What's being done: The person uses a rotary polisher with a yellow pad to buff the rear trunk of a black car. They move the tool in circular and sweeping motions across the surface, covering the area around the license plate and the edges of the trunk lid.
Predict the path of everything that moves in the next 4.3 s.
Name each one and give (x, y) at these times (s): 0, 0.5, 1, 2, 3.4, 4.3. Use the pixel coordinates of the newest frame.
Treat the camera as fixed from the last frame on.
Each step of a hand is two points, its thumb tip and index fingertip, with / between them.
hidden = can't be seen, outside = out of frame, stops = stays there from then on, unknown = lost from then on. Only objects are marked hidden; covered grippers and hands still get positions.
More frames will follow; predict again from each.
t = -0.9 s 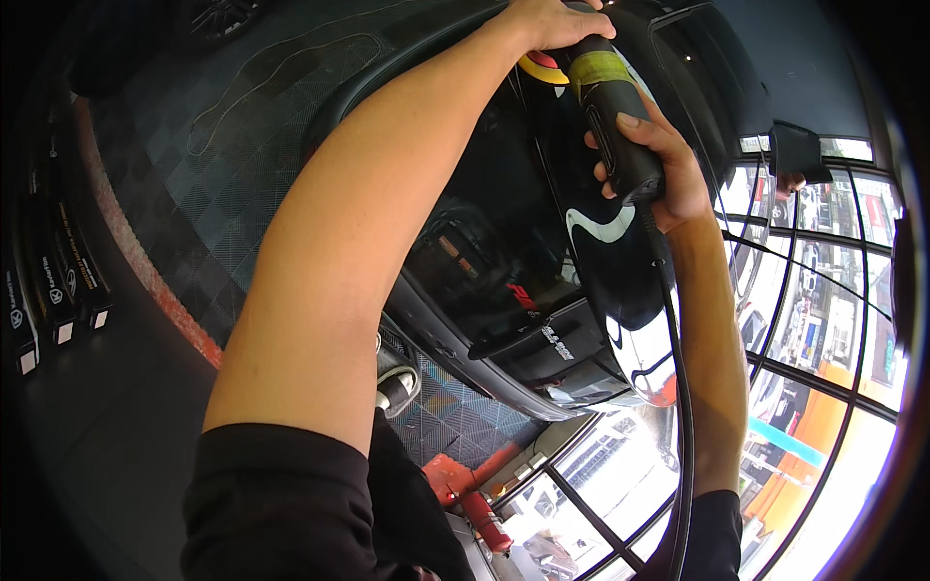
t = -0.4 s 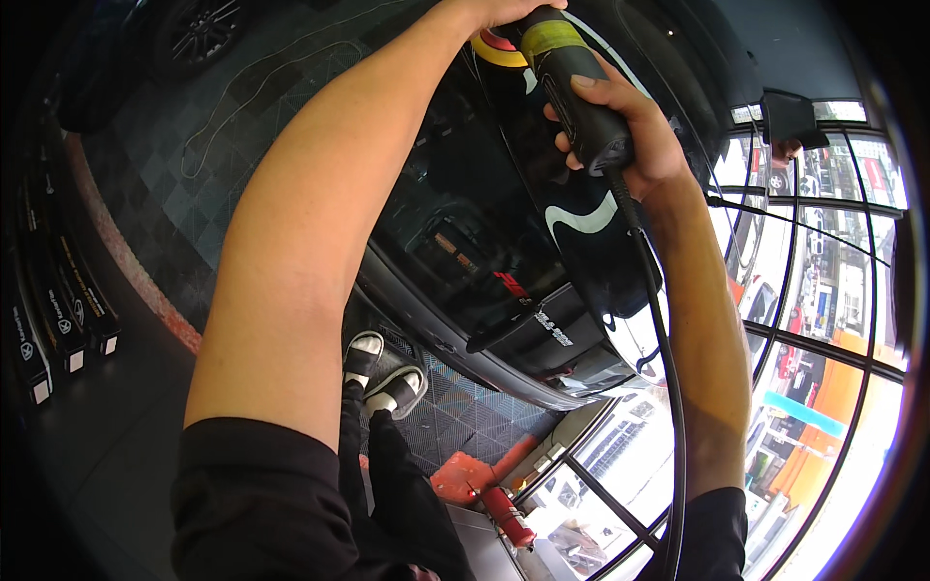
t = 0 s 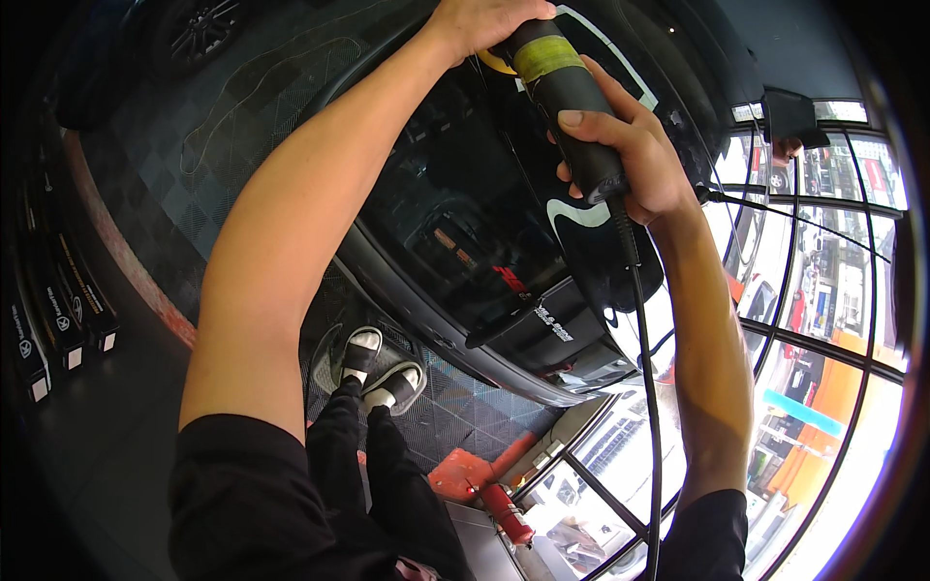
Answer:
black rotary polisher with yellow pad: (548, 58) (539, 64) (554, 74) (541, 55) (598, 161) (655, 385)
left hand: (545, 18)/outside (534, 20)/(530, 6) (550, 28)/(542, 14) (528, 3)/outside (636, 152)/(641, 111) (673, 408)/(703, 378)
right hand: (568, 119)/(570, 66) (559, 136)/(565, 71) (577, 151)/(584, 84) (561, 108)/(554, 56) (618, 257)/(619, 193) (625, 473)/(620, 429)

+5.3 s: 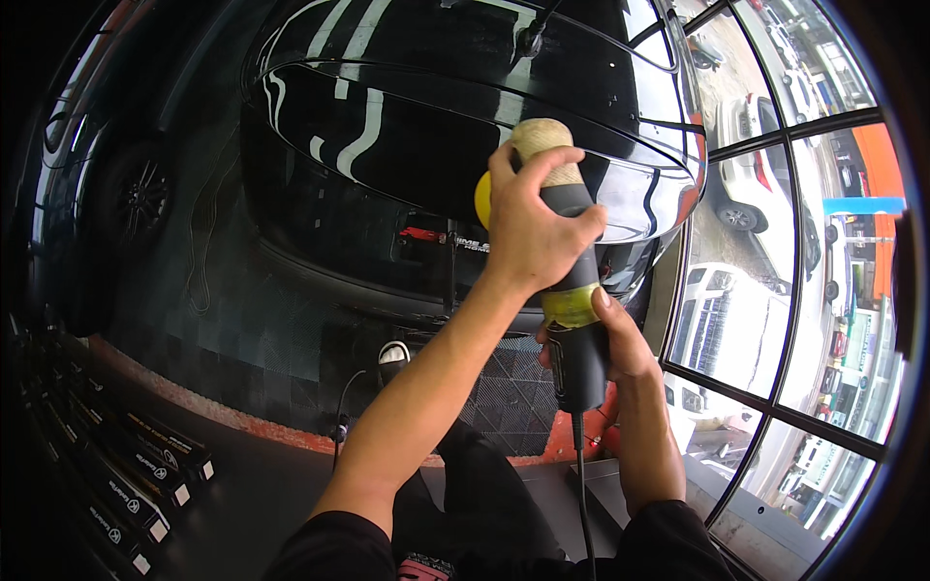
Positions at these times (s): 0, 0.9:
black rotary polisher with yellow pad: (564, 254) (607, 251)
left hand: (592, 211)/(569, 154) (352, 91)/(287, 83)
right hand: (593, 288)/(548, 294) (597, 292)/(603, 263)

